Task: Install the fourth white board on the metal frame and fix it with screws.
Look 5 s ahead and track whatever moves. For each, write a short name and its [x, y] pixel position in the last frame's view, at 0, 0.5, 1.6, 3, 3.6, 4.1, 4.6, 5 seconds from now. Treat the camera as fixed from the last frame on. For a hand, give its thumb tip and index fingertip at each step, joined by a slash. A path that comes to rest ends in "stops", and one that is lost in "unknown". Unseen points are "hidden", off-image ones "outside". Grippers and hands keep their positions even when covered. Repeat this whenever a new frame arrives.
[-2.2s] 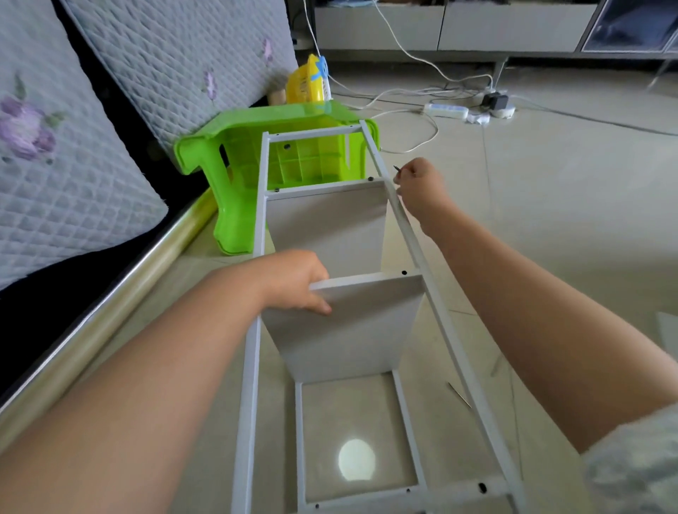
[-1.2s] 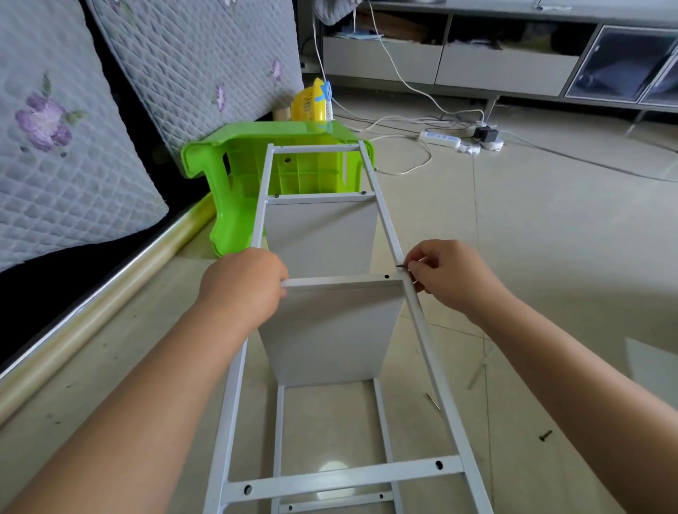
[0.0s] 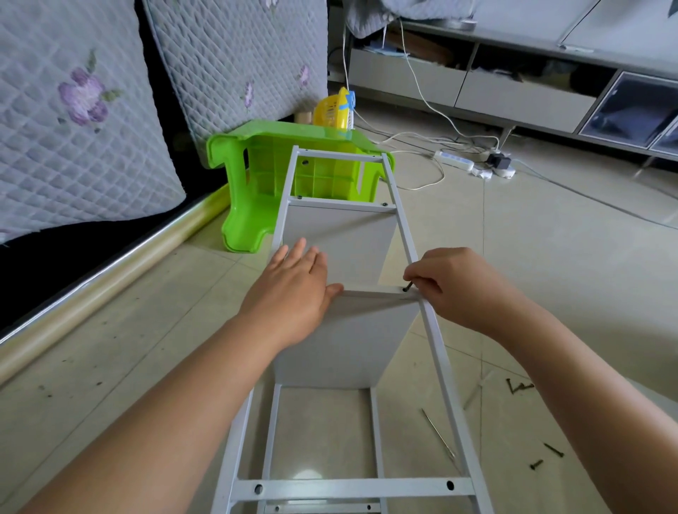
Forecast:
clear-handled screwdriver: [442, 439] [442, 439] [442, 439] [442, 439] [442, 439] [458, 369] [470, 317] [514, 253]
left hand: [337, 275]/[322, 238] [321, 266]/[292, 235] [320, 266]/[295, 244] [320, 267]/[294, 246] [339, 274]/[318, 243] [378, 291]/[365, 255] [380, 288]/[368, 249] [382, 289]/[371, 248]
right hand: [417, 269]/[398, 270] [407, 273]/[401, 275] [393, 269]/[415, 284] [386, 273]/[409, 284] [445, 260]/[458, 295] [448, 449]/[450, 446] [473, 321]/[471, 320] [527, 205]/[515, 227]

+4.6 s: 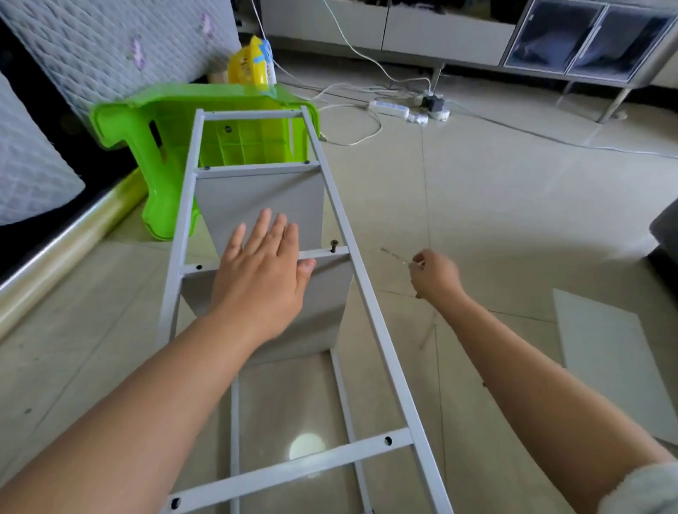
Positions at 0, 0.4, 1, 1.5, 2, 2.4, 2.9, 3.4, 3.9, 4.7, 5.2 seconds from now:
clear-handled screwdriver: [406, 261] [394, 178] [352, 186] [342, 186] [325, 182] [321, 185] [319, 188] [341, 186] [336, 184] [313, 197] [311, 201]
left hand: [306, 248]/[289, 208] [308, 248]/[292, 207] [263, 248]/[238, 205] [261, 245]/[225, 206] [262, 245]/[207, 209] stops
right hand: [415, 264]/[414, 264] [436, 132]/[426, 158] [384, 129]/[386, 151] [373, 130]/[372, 152] [320, 142]/[332, 151] [311, 147]/[331, 162] [298, 147]/[319, 159] [344, 148]/[356, 154] [348, 151]/[341, 167] [322, 156]/[333, 155] [297, 142]/[331, 170]

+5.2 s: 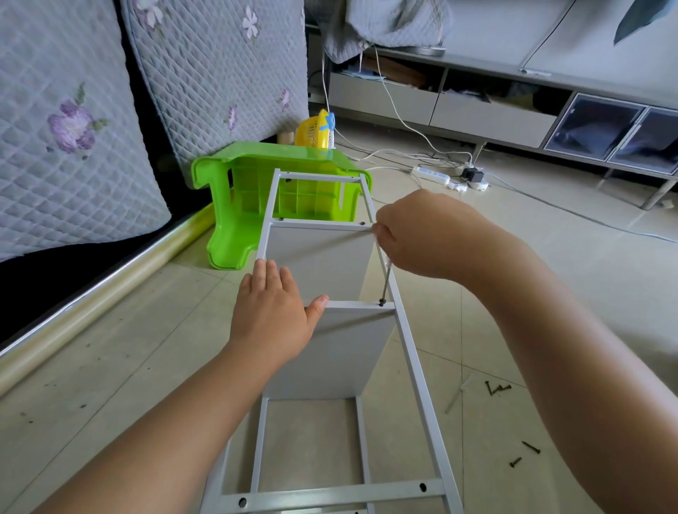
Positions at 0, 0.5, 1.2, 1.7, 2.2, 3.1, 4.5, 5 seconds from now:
clear-handled screwdriver: [388, 271] [401, 264] [392, 273] [396, 270] [392, 272] [395, 274] [400, 279] [400, 279]
left hand: [320, 292]/[279, 257] [320, 292]/[280, 258] [307, 289]/[267, 256] [308, 290]/[266, 257] [308, 290]/[268, 258] [308, 291]/[266, 260] [308, 290]/[268, 263] [309, 293]/[267, 267]
right hand: [371, 218]/[395, 242] [419, 231]/[400, 237] [399, 235]/[404, 245] [373, 225]/[419, 242] [376, 230]/[398, 235] [392, 232]/[400, 237] [403, 251]/[417, 266] [410, 255]/[419, 276]

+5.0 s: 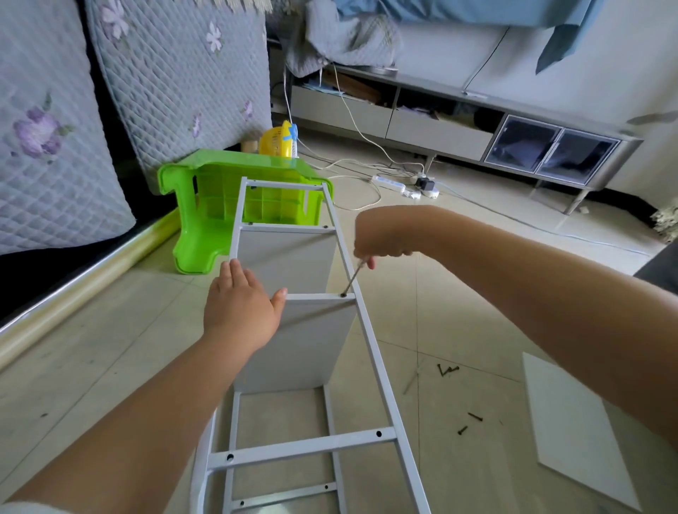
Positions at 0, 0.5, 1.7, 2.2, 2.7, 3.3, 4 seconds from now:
clear-handled screwdriver: [358, 269] [351, 268] [370, 272] [413, 373] [403, 424] stops
black screw: [462, 430] [462, 430] [462, 430] [462, 430] [462, 430] [415, 354] [339, 229]
left hand: [279, 286]/[240, 265] [278, 287]/[242, 263] [280, 290]/[246, 270] [368, 284]/[346, 260] [376, 290]/[362, 258] [370, 287]/[362, 258] [298, 278]/[277, 265]
right hand: [365, 248]/[373, 266] [341, 245]/[348, 247] [378, 253]/[387, 275] [426, 381]/[425, 379] [410, 425]/[418, 425] [458, 424]/[458, 416] [347, 229]/[343, 230]

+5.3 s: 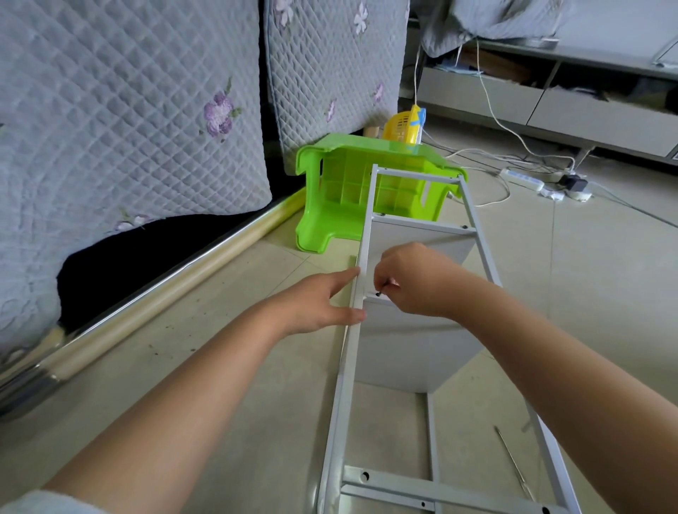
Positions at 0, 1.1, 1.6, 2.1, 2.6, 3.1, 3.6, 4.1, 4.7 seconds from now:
clear-handled screwdriver: [515, 465] [515, 465] [515, 465] [515, 465] [515, 465] [515, 465] hidden hidden [505, 237]
left hand: [365, 312]/[358, 261] [363, 314]/[347, 304] [363, 316]/[354, 303] [364, 310]/[356, 300] [362, 313]/[357, 301] [368, 293]/[354, 259] [529, 314]/[495, 269] [516, 317]/[508, 275] [418, 289]/[411, 250]
right hand: [381, 276]/[367, 279] [379, 275]/[361, 275] [372, 280]/[373, 283] [381, 274]/[377, 279] [359, 274]/[375, 270] [469, 257]/[497, 280] [531, 459]/[542, 471] [518, 457]/[516, 463] [520, 242]/[513, 241]

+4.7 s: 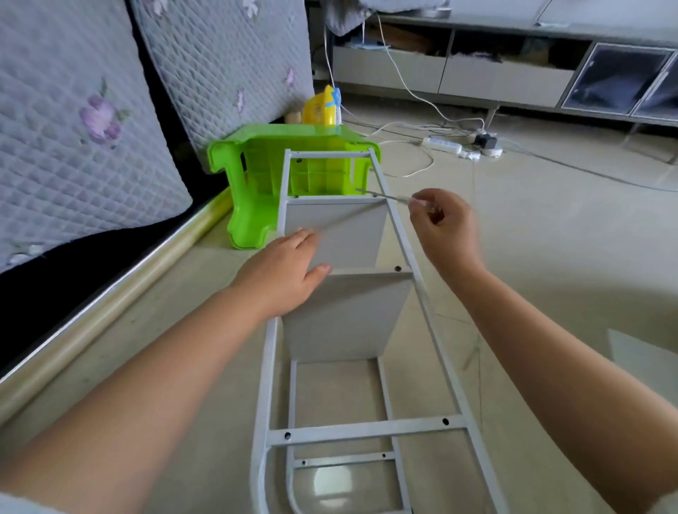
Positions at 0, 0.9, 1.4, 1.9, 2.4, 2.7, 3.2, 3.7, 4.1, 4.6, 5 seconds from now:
clear-handled screwdriver: [400, 199] [284, 225] [272, 223] [276, 225] [274, 223] [280, 218] [278, 225] [288, 231] [283, 229] [272, 226] [270, 232]
left hand: [330, 262]/[322, 226] [277, 282]/[278, 249] [276, 281]/[277, 247] [277, 281]/[278, 246] [275, 282]/[278, 249] [276, 279]/[280, 248] [276, 281]/[279, 252] [271, 290]/[278, 252] [274, 284]/[280, 251] [274, 286]/[280, 251] [276, 280]/[277, 252]
right hand: [412, 201]/[408, 201] [306, 190]/[310, 199] [303, 181]/[310, 190] [301, 190]/[305, 199] [298, 188]/[302, 197] [286, 183]/[303, 194] [281, 184]/[295, 195] [290, 189]/[328, 200] [289, 202]/[302, 204] [294, 207]/[294, 210] [284, 182]/[318, 196]

